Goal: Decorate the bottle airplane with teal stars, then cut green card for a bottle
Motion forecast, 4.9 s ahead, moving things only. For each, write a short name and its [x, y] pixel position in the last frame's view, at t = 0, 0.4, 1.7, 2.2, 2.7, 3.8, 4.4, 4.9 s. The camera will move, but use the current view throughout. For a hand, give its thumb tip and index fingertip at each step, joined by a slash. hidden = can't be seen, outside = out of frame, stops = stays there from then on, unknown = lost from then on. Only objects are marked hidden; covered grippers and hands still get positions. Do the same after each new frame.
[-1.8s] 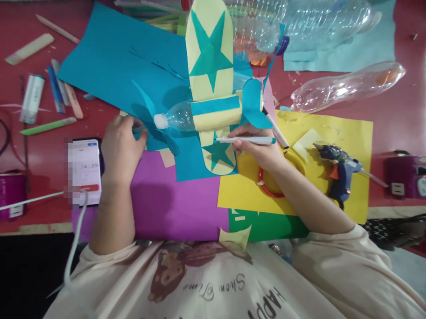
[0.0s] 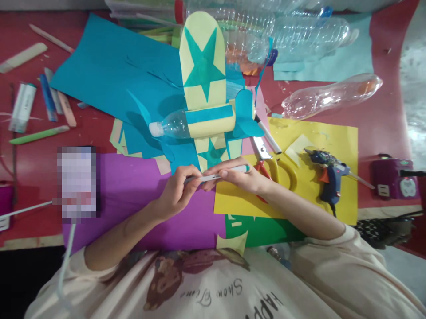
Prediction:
white marker with teal end: [225, 173] [157, 127] [84, 117] stops
gray marker: [53, 90] [53, 90] [53, 90] [54, 86] [212, 155] [152, 81] [156, 76] [145, 124]
large teal card sheet: [120, 69] [120, 69] [120, 69] [120, 69] [120, 69] [136, 56] [137, 46] [132, 42]
left hand: [199, 181]/[202, 178] [126, 137]/[131, 135] unknown
right hand: [218, 174]/[204, 176] [233, 150]/[215, 149] [222, 151]/[211, 157] [221, 153]/[212, 159] [217, 168]/[205, 153] [219, 155]/[211, 154] stops

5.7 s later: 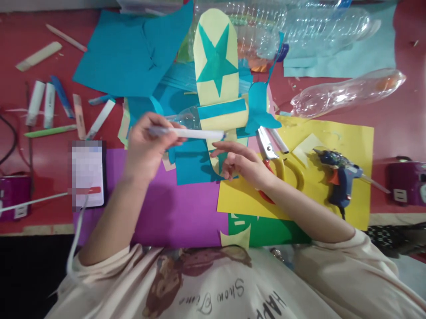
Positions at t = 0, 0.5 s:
white marker with dark blue end: [187, 134] [236, 160]
left hand: [179, 125]/[163, 126] [216, 169]/[219, 165]
right hand: [223, 156]/[212, 149] [223, 161]/[218, 165]

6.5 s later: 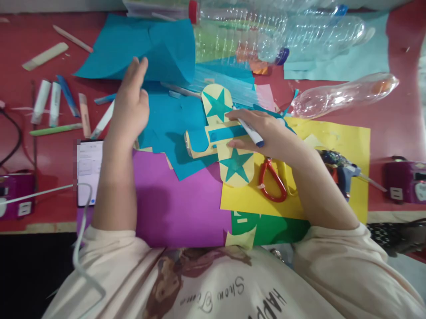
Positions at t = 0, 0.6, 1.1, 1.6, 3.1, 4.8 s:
white marker with dark blue end: [250, 131] [254, 123] [253, 127] [252, 128] [272, 111] [288, 66]
large teal card sheet: [141, 51] [136, 60] [136, 60] [124, 52] [128, 60] [128, 60]
left hand: [151, 90]/[149, 61] [165, 121]/[170, 110] [173, 98]/[177, 91] [159, 90]/[167, 89] [224, 119]/[217, 114] unknown
right hand: [227, 145]/[221, 121] [230, 139]/[229, 113] [230, 139]/[226, 114] [230, 139]/[225, 116] [258, 92]/[251, 111] [257, 100]/[245, 100]

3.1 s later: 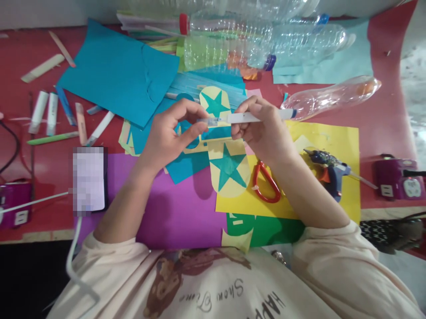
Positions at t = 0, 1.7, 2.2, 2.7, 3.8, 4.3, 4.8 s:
bottle airplane with teal stars: [220, 134] [220, 134] [220, 134] [220, 134] [223, 142] stops
white marker with dark blue end: [258, 116] [273, 73] stops
cream marker: [43, 68] hidden [250, 149] [262, 117] [246, 141] stops
right hand: [244, 99]/[239, 117] [244, 106]/[234, 106] [214, 150]/[198, 147] [258, 89]/[232, 121] [219, 140]/[223, 145] [219, 144]/[224, 149] [218, 138]/[224, 142]

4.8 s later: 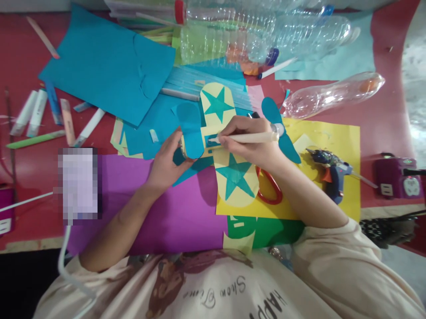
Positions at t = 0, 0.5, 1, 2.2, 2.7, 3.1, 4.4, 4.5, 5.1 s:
left hand: [197, 158]/[186, 129] [197, 160]/[186, 132] [198, 160]/[187, 131] [197, 160]/[187, 132] [194, 163]/[184, 139] stops
right hand: [219, 138]/[225, 142] [218, 143]/[224, 146] [220, 147]/[224, 150] [218, 140]/[225, 144] [219, 143]/[225, 141] [221, 143]/[227, 146] stops

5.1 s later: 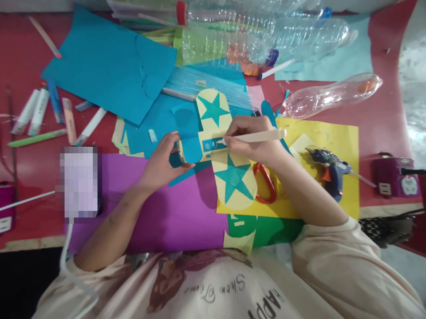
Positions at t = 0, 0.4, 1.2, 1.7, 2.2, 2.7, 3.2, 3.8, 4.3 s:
cream marker: [254, 136] [251, 141] [266, 127] [256, 138] [251, 141] [257, 137] [253, 140] [254, 139] [255, 137]
right hand: [224, 141]/[231, 145] [223, 145]/[228, 150] [229, 133]/[233, 136] [223, 140]/[232, 143] [222, 144]/[228, 147] [227, 141]/[234, 146] [221, 143]/[229, 147] [223, 142]/[231, 145] [225, 140]/[232, 144]

